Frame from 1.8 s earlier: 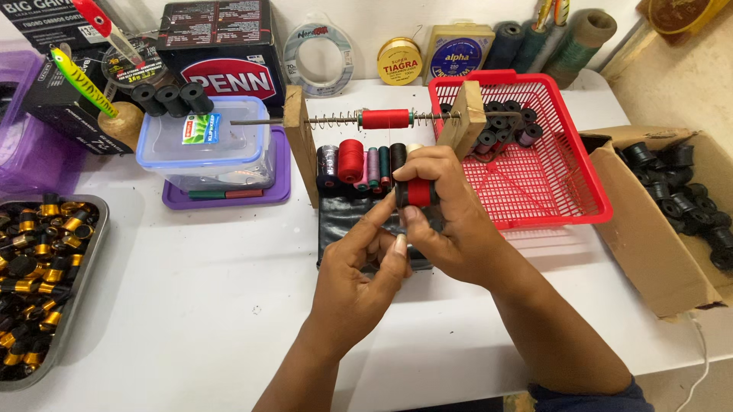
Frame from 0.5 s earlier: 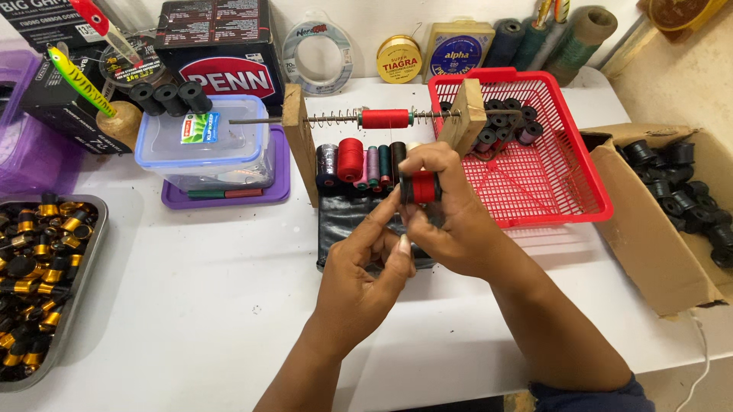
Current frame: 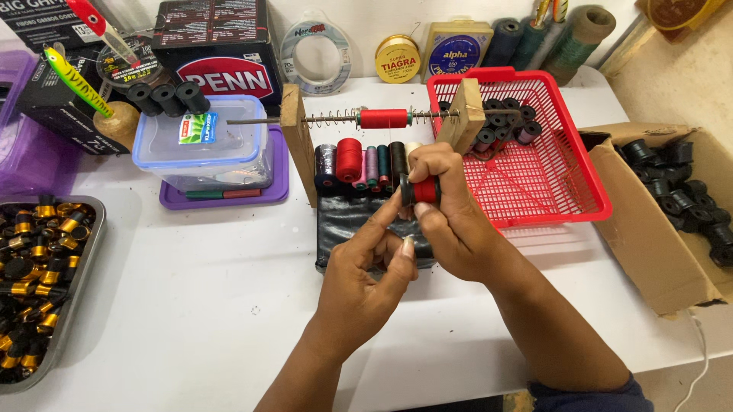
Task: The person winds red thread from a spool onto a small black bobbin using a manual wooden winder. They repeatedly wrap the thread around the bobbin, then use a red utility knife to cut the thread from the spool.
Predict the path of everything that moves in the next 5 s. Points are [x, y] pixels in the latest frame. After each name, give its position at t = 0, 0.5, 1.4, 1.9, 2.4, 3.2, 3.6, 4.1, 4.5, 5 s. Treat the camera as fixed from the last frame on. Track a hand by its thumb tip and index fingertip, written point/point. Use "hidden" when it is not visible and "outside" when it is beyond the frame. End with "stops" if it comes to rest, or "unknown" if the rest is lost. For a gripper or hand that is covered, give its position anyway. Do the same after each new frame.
small black bobbin with red thread: [421, 190] [409, 183] [438, 190] [460, 181] [489, 178] [506, 206] [485, 308] [453, 245] [472, 212] [485, 191]
left hand: [409, 251]/[403, 188] [401, 240]/[390, 179] [414, 234]/[416, 207] [408, 248]/[412, 235] [411, 249]/[414, 233] [412, 242]/[417, 236] [389, 213]/[396, 209] [387, 212]/[388, 209] [397, 270]/[406, 259] [399, 271]/[402, 272]
right hand: [424, 206]/[414, 181] [414, 205]/[398, 127] [445, 197]/[443, 181] [465, 199]/[471, 170] [504, 186]/[502, 166] [538, 210]/[513, 189] [509, 307]/[475, 280] [460, 261]/[455, 239] [477, 229]/[479, 206] [490, 209]/[501, 190]

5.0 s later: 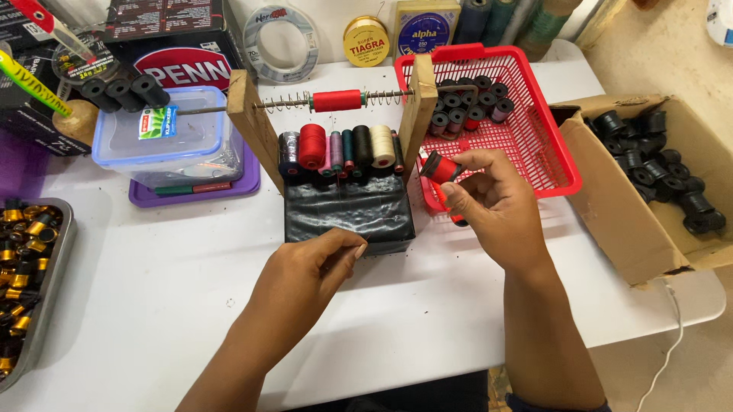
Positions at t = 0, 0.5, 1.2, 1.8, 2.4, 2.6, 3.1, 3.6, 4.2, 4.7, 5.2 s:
small black bobbin with red thread: [441, 169] [428, 178] [424, 185] [428, 183] [426, 180] [425, 184] [419, 201] [420, 195] [380, 276] [394, 202] [408, 189]
left hand: [357, 254]/[361, 255] [344, 237]/[354, 230] [340, 236]/[349, 226] [340, 237]/[349, 227] [339, 233]/[347, 226] [334, 233]/[343, 225] [327, 227]/[333, 220] [328, 227]/[334, 219] [289, 210]/[295, 197] [319, 242]/[322, 242] [331, 239]/[333, 241]
right hand: [446, 187]/[457, 167] [446, 185]/[440, 167] [446, 189]/[434, 175] [451, 189]/[437, 176] [452, 185]/[434, 175] [449, 187]/[432, 177] [442, 202]/[423, 189] [443, 197]/[426, 184] [394, 285]/[383, 260] [397, 222]/[405, 196] [406, 208]/[423, 184]

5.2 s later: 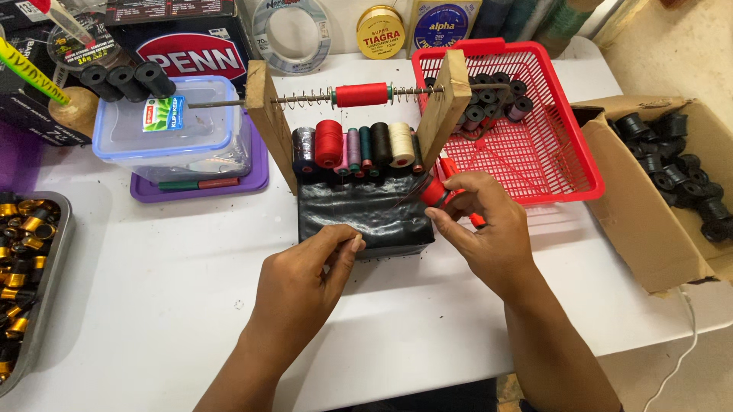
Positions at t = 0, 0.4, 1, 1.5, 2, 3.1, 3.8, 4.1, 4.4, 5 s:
small black bobbin with red thread: [433, 192] [436, 193] [435, 223] [394, 277] [414, 212] [433, 202] [432, 278] [404, 301] [396, 244] [415, 205]
left hand: [353, 245]/[355, 246] [356, 238]/[360, 233] [348, 237]/[356, 228] [322, 223]/[326, 206] [344, 247]/[346, 246] [355, 244]/[357, 230] [343, 238]/[352, 218] [333, 228]/[337, 210] [331, 240]/[333, 237] [351, 249]/[352, 244]
right hand: [429, 213]/[449, 188] [440, 216]/[452, 188] [451, 239]/[448, 208] [405, 294]/[398, 268] [415, 234]/[427, 210] [441, 225]/[454, 199] [453, 294]/[439, 256] [419, 312]/[407, 283] [406, 266]/[406, 240] [415, 226]/[430, 204]

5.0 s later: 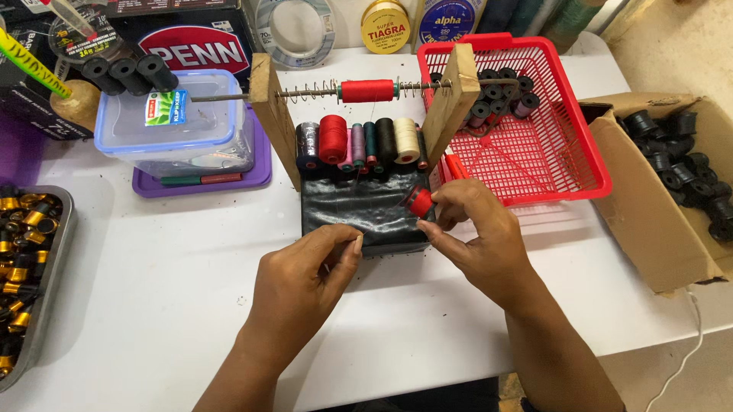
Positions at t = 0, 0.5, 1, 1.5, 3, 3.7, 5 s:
small black bobbin with red thread: [420, 203] [426, 198] [430, 198] [433, 210] [423, 200] [429, 198] [436, 250]
left hand: [355, 246]/[357, 241] [353, 238]/[359, 229] [352, 237]/[358, 224] [354, 238]/[356, 220] [359, 246]/[358, 243] [360, 247]/[359, 234] [346, 241]/[353, 226]
right hand: [420, 224]/[436, 202] [430, 216]/[444, 193] [433, 217]/[448, 191] [446, 232]/[454, 202] [425, 221]/[439, 197] [428, 218]/[444, 194] [459, 262]/[446, 229]

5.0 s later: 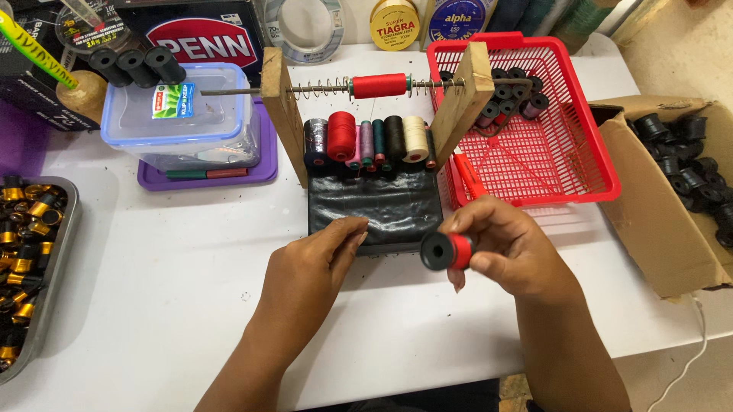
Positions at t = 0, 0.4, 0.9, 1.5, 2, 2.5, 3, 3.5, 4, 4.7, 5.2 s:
small black bobbin with red thread: [447, 251] [417, 305] [412, 242] [420, 219] [435, 198] [450, 192] [457, 182] [465, 177] [465, 179] [459, 200] [430, 282]
left hand: [354, 239]/[362, 224] [338, 228]/[337, 206] [338, 241]/[338, 241] [350, 249]/[349, 242] [362, 251]/[365, 250] [370, 248]/[370, 248] [375, 249]/[372, 233] [373, 250]/[369, 231] [371, 249]/[369, 229] [364, 244]/[368, 222] [358, 241]/[362, 213]
right hand: [470, 263]/[457, 229] [439, 315]/[422, 290] [423, 259]/[422, 239] [430, 241]/[431, 219] [438, 225]/[450, 195] [450, 213]/[466, 186] [463, 204]/[473, 179] [464, 201]/[487, 176] [468, 203]/[491, 181] [481, 209]/[475, 192] [456, 287]/[436, 264]

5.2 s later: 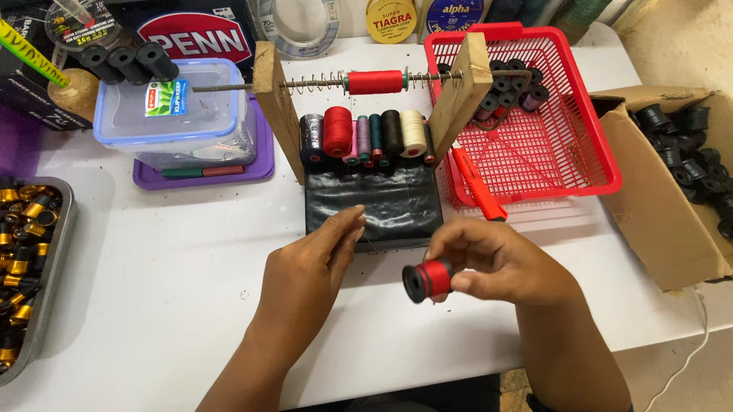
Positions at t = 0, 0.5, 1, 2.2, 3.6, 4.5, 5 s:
small black bobbin with red thread: [428, 279] [406, 245] [428, 200] [447, 188] [411, 297] [430, 199] [441, 195]
left hand: [356, 238]/[359, 210] [346, 235]/[350, 224] [360, 242]/[363, 233] [365, 236]/[371, 224] [348, 227]/[350, 207] [363, 247]/[364, 251] [373, 244]/[371, 235]
right hand: [454, 284]/[435, 261] [417, 266]/[416, 243] [430, 224]/[446, 195] [450, 210]/[471, 186] [427, 308]/[414, 281] [432, 223]/[448, 194] [441, 220]/[461, 189]

